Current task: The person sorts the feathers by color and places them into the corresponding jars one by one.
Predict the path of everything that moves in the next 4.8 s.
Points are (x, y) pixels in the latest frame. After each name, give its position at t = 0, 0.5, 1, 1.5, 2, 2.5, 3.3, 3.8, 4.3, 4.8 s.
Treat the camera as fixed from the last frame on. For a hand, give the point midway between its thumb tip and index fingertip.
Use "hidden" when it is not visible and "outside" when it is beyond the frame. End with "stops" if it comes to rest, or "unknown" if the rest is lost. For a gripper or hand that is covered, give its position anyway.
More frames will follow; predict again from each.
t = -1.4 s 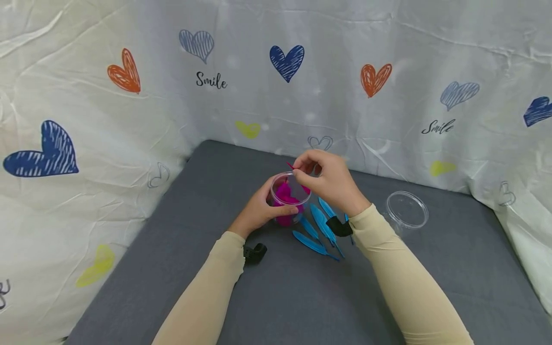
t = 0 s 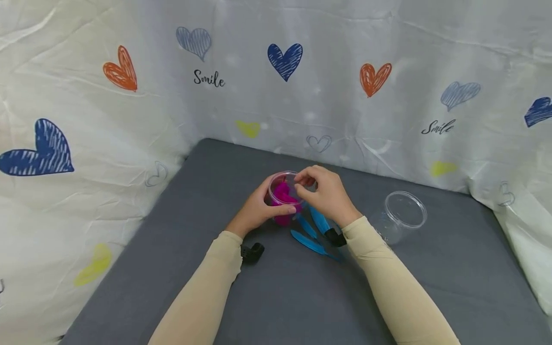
clear plastic jar with magenta feathers: (285, 197) (297, 198) (305, 199) (301, 199) (340, 201) stops
clear plastic jar: (399, 217) (399, 217) (399, 217) (397, 214) (391, 213) (390, 212) (389, 212) (387, 212) stops
blue feather: (320, 219) (320, 219) (320, 219) (320, 219) (320, 219) hidden hidden (330, 213) (381, 185) (390, 198)
left hand: (274, 189) (270, 187) (265, 191) (258, 190) (309, 219) (315, 233) (316, 231) (334, 213) (381, 171) (392, 184)
right hand: (280, 185) (338, 186) (394, 192) (385, 199) (378, 199) (377, 196) (377, 197) (375, 197) stops

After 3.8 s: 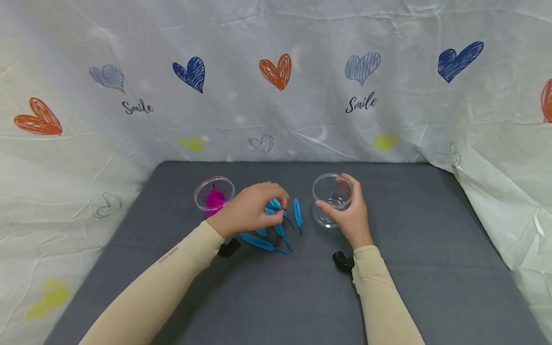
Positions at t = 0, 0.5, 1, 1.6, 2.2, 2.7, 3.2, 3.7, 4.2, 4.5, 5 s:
blue feather: (273, 211) (304, 174) (322, 186) hidden hidden hidden (323, 202) stops
left hand: (266, 210) (286, 161) (309, 171) (308, 188) (306, 195) (305, 194) (295, 189) (276, 209) (275, 220) stops

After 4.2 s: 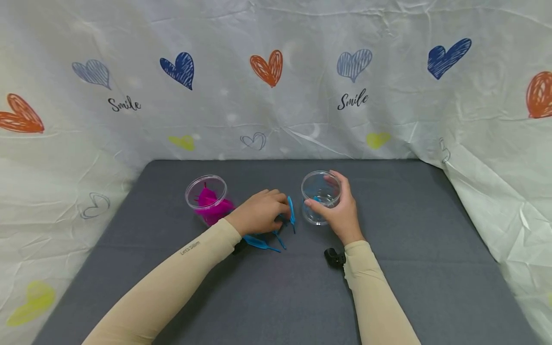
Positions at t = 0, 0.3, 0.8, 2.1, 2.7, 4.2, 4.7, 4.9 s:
blue feather: hidden hidden hidden (302, 177) (314, 186) (316, 199) hidden hidden
left hand: (268, 219) (265, 220) (265, 218) (290, 168) (302, 176) (293, 187) (276, 206) (277, 218)

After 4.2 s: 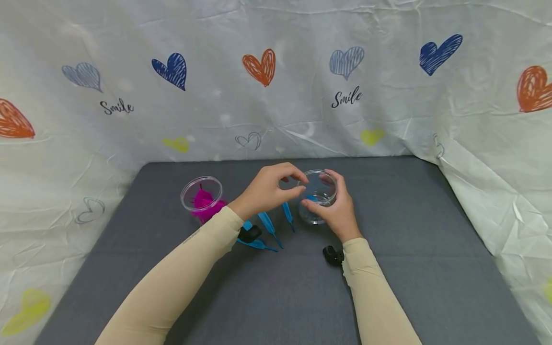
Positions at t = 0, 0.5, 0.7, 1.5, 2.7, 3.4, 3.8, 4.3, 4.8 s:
blue feather: (288, 214) (288, 214) (288, 214) hidden hidden (276, 190) (298, 182) (305, 189) (307, 196)
left hand: (288, 186) (272, 206) (273, 218) (276, 228) (275, 223) (272, 188) (289, 173) (298, 173) (297, 181)

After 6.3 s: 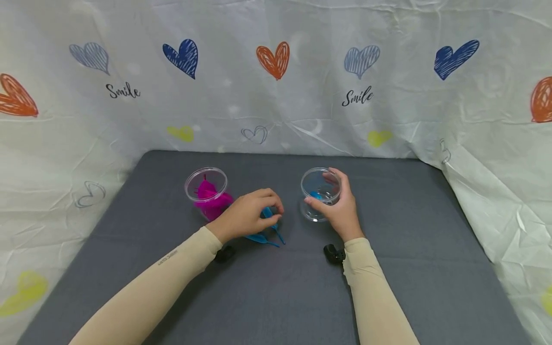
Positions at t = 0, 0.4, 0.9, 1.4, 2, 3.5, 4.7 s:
blue feather: (268, 215) (268, 215) (268, 215) (272, 207) (275, 201) (313, 183) (315, 196)
left hand: (265, 216) (264, 229) (263, 233) (265, 229) (273, 203) (304, 166) (292, 182)

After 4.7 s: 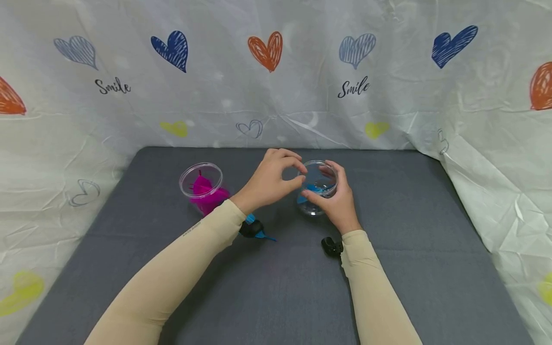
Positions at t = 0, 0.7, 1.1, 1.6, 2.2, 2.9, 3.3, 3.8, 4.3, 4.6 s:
blue feather: (250, 218) (250, 218) (250, 218) (259, 207) (270, 192) (299, 167) (306, 173) (307, 179) (311, 191) hidden
left hand: (287, 177) (253, 215) (242, 226) (239, 223) (254, 194) (288, 155) (296, 160) (297, 168) (291, 169) (281, 174)

